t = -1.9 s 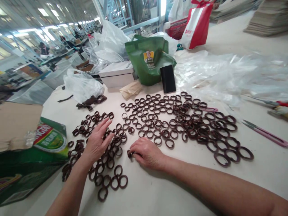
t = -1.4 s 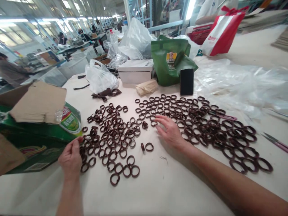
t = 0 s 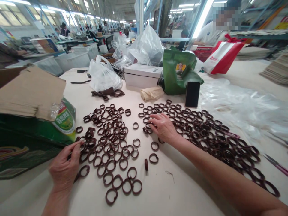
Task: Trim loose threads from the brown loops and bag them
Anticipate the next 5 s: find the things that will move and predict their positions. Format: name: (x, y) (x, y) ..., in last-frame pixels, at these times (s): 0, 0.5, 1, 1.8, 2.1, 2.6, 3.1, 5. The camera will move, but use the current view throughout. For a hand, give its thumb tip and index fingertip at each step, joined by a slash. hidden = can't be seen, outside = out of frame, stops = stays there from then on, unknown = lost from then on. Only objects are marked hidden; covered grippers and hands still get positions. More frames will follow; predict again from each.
brown loop: hidden (149, 125) (174, 142) (215, 195) (215, 214) (240, 172) hidden hidden
left hand: (78, 145)/(80, 142) (79, 147)/(82, 143) (100, 141)/(102, 135) (217, 204)/(204, 189) (208, 210)/(199, 199) outside/(190, 205) outside unknown
right hand: (150, 124)/(148, 123) (150, 121)/(149, 123) (176, 137)/(174, 137) (224, 202)/(223, 207) outside (240, 182)/(234, 175) outside outside

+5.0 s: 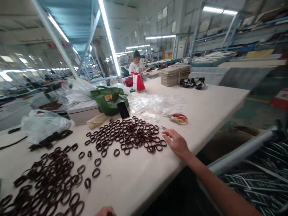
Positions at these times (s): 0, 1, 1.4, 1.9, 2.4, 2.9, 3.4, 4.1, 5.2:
pink thread snips: (166, 130) (162, 135) (118, 186) (108, 204) (106, 204) (109, 193) (114, 193) (127, 205) (159, 136)
brown loop: hidden outside outside outside outside outside outside (122, 213) hidden
right hand: (157, 141)/(155, 142) (159, 132)/(158, 133) (117, 192)/(116, 191) (105, 212)/(107, 210) (102, 211)/(109, 207) (107, 195)/(108, 204) (102, 212)/(104, 210) (127, 215)/(126, 211) (157, 136)/(157, 135)

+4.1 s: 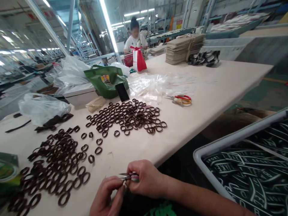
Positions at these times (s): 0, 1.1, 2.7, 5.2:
pink thread snips: (129, 177) (163, 118) (140, 132) hidden
right hand: (129, 184)/(129, 181) (161, 118)/(161, 118) (138, 132)/(136, 128) unknown

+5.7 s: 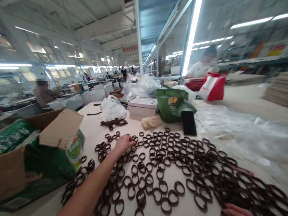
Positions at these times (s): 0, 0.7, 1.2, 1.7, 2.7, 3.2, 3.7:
brown loop: hidden (187, 205) outside outside hidden hidden outside
left hand: (134, 142)/(132, 143) (189, 198)/(179, 194) outside outside outside (123, 215)/(120, 200) (119, 187)/(117, 175)

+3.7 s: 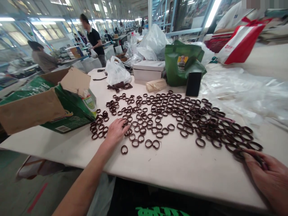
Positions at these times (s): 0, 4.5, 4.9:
pink thread snips: (259, 160) hidden (227, 153)
brown loop: hidden (116, 111) (137, 137)
left hand: (128, 126)/(126, 120) (116, 111)/(116, 112) (136, 132)/(138, 138)

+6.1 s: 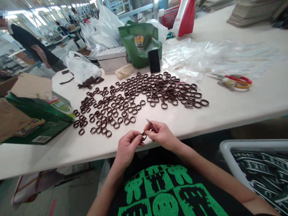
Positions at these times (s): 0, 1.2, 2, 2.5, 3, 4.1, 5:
pink thread snips: (152, 125) (147, 135) (153, 136) (151, 134) (150, 136) (149, 137) (150, 139)
right hand: (145, 133)/(146, 133) (147, 136)/(150, 145) (149, 136)/(153, 140) (150, 135)/(152, 140) (148, 137)/(153, 141) (148, 136)/(152, 146) (150, 135)/(151, 147)

